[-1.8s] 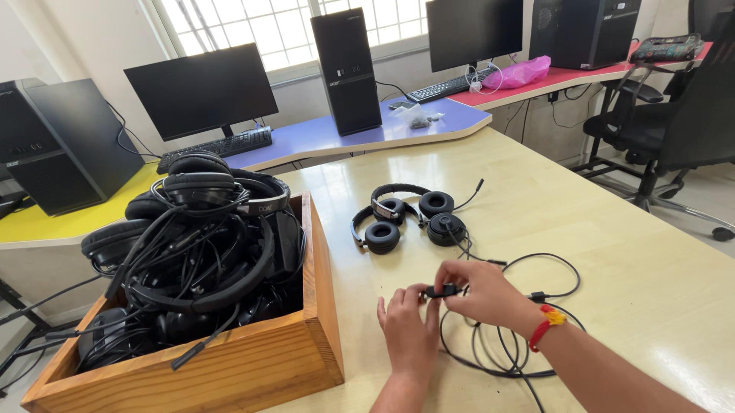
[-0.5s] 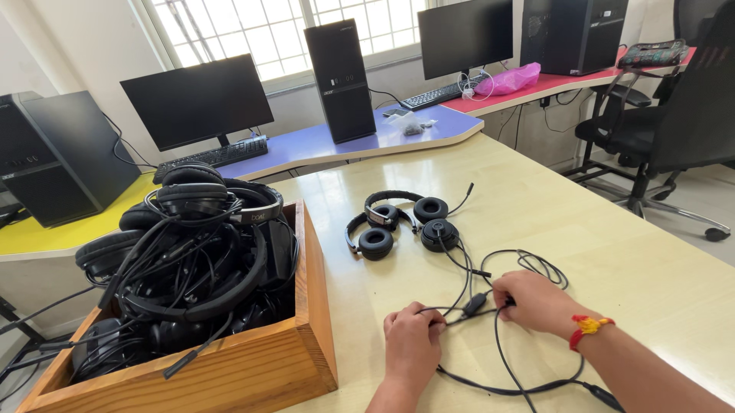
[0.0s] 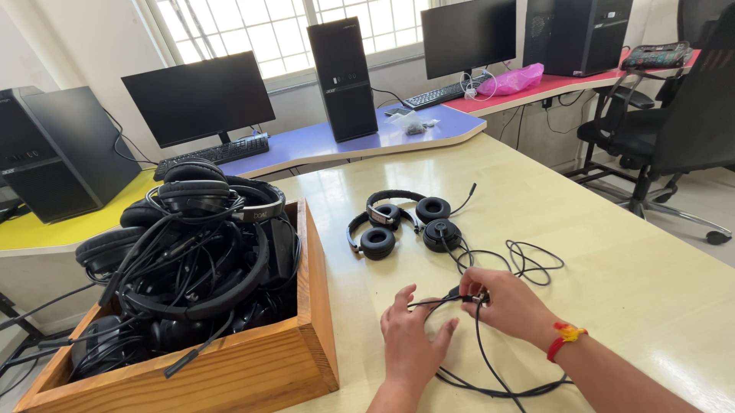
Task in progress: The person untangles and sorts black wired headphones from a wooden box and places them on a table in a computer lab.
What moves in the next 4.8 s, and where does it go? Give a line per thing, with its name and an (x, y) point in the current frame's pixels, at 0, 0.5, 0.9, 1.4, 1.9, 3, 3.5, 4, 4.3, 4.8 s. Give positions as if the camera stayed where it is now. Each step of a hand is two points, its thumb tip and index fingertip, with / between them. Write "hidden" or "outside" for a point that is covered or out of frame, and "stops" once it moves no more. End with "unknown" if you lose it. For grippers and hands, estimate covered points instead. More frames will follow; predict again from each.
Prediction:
left hand: (452, 321)/(436, 302) (446, 314)/(434, 299) (434, 306)/(426, 298) (428, 238)/(417, 238) (424, 247)/(438, 262) (412, 263)/(407, 230) (432, 238)/(450, 238) (476, 288)/(460, 315) (412, 229)/(412, 211) (456, 240)/(467, 270)
right hand: (463, 308)/(467, 297) (456, 311)/(448, 302) (492, 310)/(462, 301) (447, 268)/(439, 280) (460, 267)/(459, 279) (451, 292)/(451, 302) (463, 288)/(461, 289) (482, 273)/(482, 273) (466, 298)/(461, 290) (505, 281)/(487, 279)

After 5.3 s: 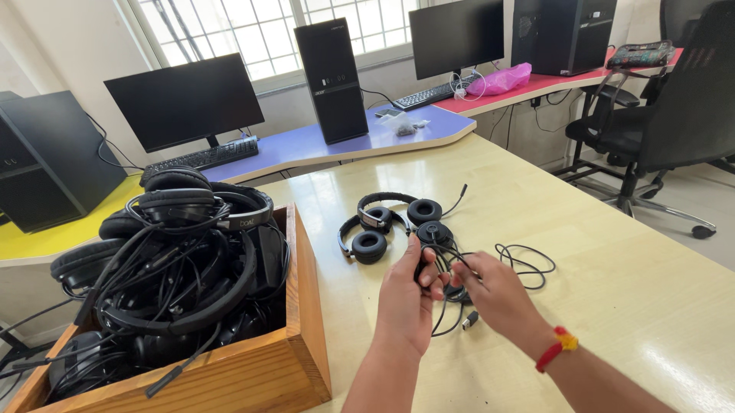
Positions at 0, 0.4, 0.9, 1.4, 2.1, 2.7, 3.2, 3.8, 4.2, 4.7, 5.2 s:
black wired headset with boom microphone: (390, 239) (390, 238) (393, 238) (392, 236) (392, 237) (391, 238) (395, 235) (397, 235) (427, 234) (472, 235) (469, 235)
black wired headset with boom microphone: (397, 210) (397, 210) (397, 210) (397, 210) (397, 210) (397, 210) (397, 210) (397, 210) (414, 211) (438, 218) (438, 218)
left hand: (408, 238)/(429, 260) (400, 253)/(389, 229) (473, 284)/(445, 313) (401, 238)/(398, 220) (467, 275)/(455, 298) (334, 236)/(349, 250) (376, 243)/(382, 263) (410, 270)/(404, 302) (442, 273)/(428, 304) (446, 280)/(429, 313) (453, 279)/(444, 306)
right hand: (461, 271)/(461, 276) (443, 310)/(455, 315) (494, 272)/(496, 279) (458, 304)/(459, 307) (473, 285)/(478, 279) (560, 238)/(572, 252) (611, 208)/(612, 200) (561, 245)/(565, 224) (617, 179)/(617, 175) (615, 228)/(599, 212) (453, 255)/(424, 262)

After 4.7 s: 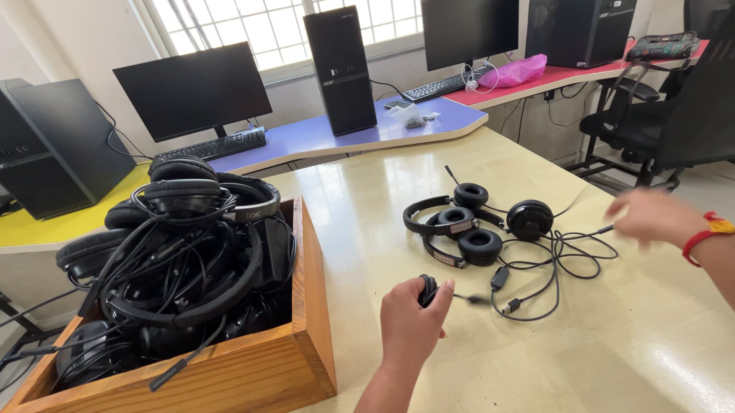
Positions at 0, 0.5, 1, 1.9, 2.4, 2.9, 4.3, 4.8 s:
black wired headset with boom microphone: (480, 235) (477, 236) (477, 239) (493, 245) (495, 258) (498, 257) (486, 254) (471, 253)
left hand: (452, 282)/(434, 315) (460, 281)/(450, 309) (442, 296)/(424, 326) (430, 301)/(415, 330) (438, 317)/(421, 341) (423, 315)/(419, 327) (487, 255)/(465, 248) (461, 256)/(465, 260)
right hand: (628, 230)/(611, 213) (460, 256)/(429, 262) (435, 236)/(448, 205) (474, 277)/(491, 233) (488, 235)/(500, 236) (488, 259)/(515, 222) (487, 263)/(509, 240) (464, 263)/(477, 238)

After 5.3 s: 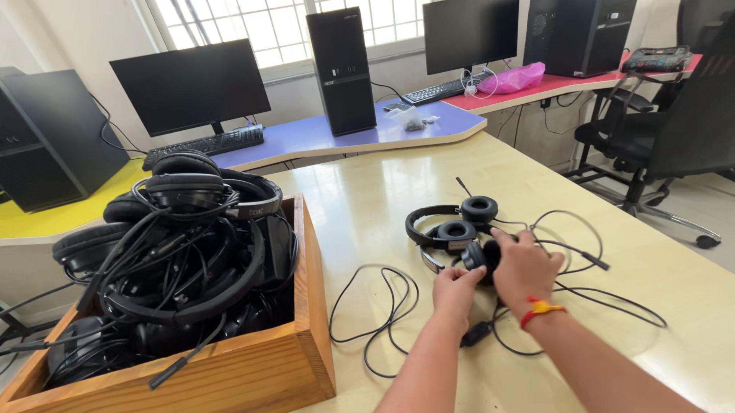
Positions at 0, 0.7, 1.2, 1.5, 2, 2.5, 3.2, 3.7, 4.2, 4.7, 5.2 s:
black wired headset with boom microphone: (474, 256) (472, 255) (482, 250) (493, 243) (536, 223) (612, 174) (538, 193) (482, 245) (498, 275) (505, 277) (515, 256)
black wired headset with boom microphone: (451, 225) (451, 225) (451, 225) (451, 225) (451, 225) (555, 278) (502, 267) (468, 274) (461, 274) (456, 265) (399, 201)
left hand: (483, 269)/(474, 279) (453, 276)/(466, 271) (454, 242)/(501, 247) (482, 226)/(519, 238) (469, 234)/(527, 260) (414, 258)/(423, 273) (420, 234)/(445, 226) (429, 266)/(417, 258) (474, 299)/(422, 250) (456, 268)/(448, 266) (368, 208)/(373, 211)
right hand: (508, 254)/(497, 232) (472, 287)/(475, 242) (483, 266)/(513, 233) (496, 260)/(536, 223) (535, 225)/(572, 201) (625, 161)/(651, 127) (548, 194)/(575, 170) (501, 253)/(500, 234) (511, 287)/(516, 256) (511, 287)/(521, 264) (519, 269)/(543, 247)

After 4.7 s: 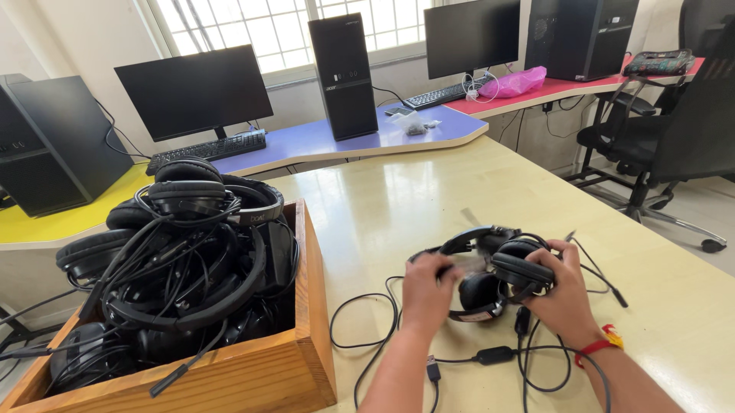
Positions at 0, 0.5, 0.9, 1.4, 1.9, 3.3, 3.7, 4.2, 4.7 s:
black wired headset with boom microphone: (509, 279) (519, 257) (570, 255) (555, 260) (542, 249) (483, 260) (470, 251) (405, 214) (437, 228)
black wired headset with boom microphone: (459, 266) (402, 202) (391, 231) (383, 243) stops
left hand: (459, 269)/(452, 267) (371, 209)/(376, 212) (392, 251)/(390, 250) (399, 265)/(392, 259) (473, 269)/(472, 265) (539, 271)/(492, 233) (501, 234)/(478, 221) (444, 193)/(405, 177) (475, 212)/(468, 222)
right hand: (514, 288)/(525, 265) (523, 271)/(547, 249) (590, 251)/(586, 227) (577, 250)/(567, 231) (569, 253)/(573, 234) (535, 261)/(521, 234) (511, 278)/(516, 235) (612, 267)/(610, 262) (529, 239)/(524, 227)

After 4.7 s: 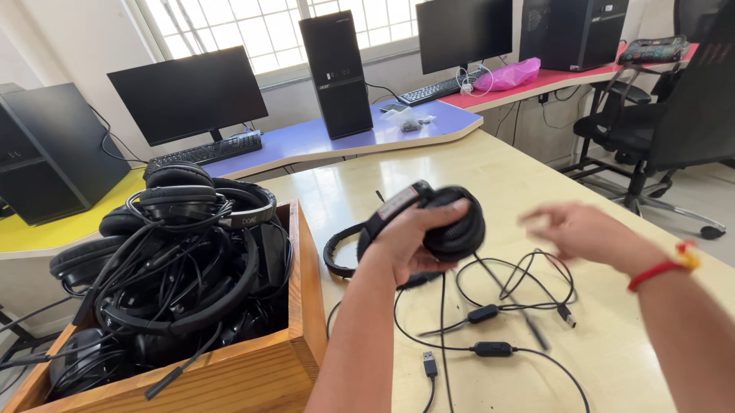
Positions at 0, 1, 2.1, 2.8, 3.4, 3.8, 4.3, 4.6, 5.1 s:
black wired headset with boom microphone: (431, 225) (392, 212) (520, 321) (416, 245) (455, 246) (370, 195) (433, 255) (438, 267) (480, 278)
left hand: (466, 208)/(462, 218) (418, 184)/(413, 194) (516, 306)/(533, 320) (448, 245)/(443, 256) (445, 243)/(454, 220) (353, 173)/(381, 179) (422, 222)/(433, 246) (443, 246)/(453, 260) (439, 236)/(496, 246)
right hand: (523, 233)/(518, 222) (499, 279)/(480, 315) (485, 243)/(478, 231) (533, 222)/(528, 225) (489, 245)/(484, 237) (480, 311)/(488, 323) (534, 251)/(520, 239) (514, 217)/(489, 222) (495, 256)/(439, 266)

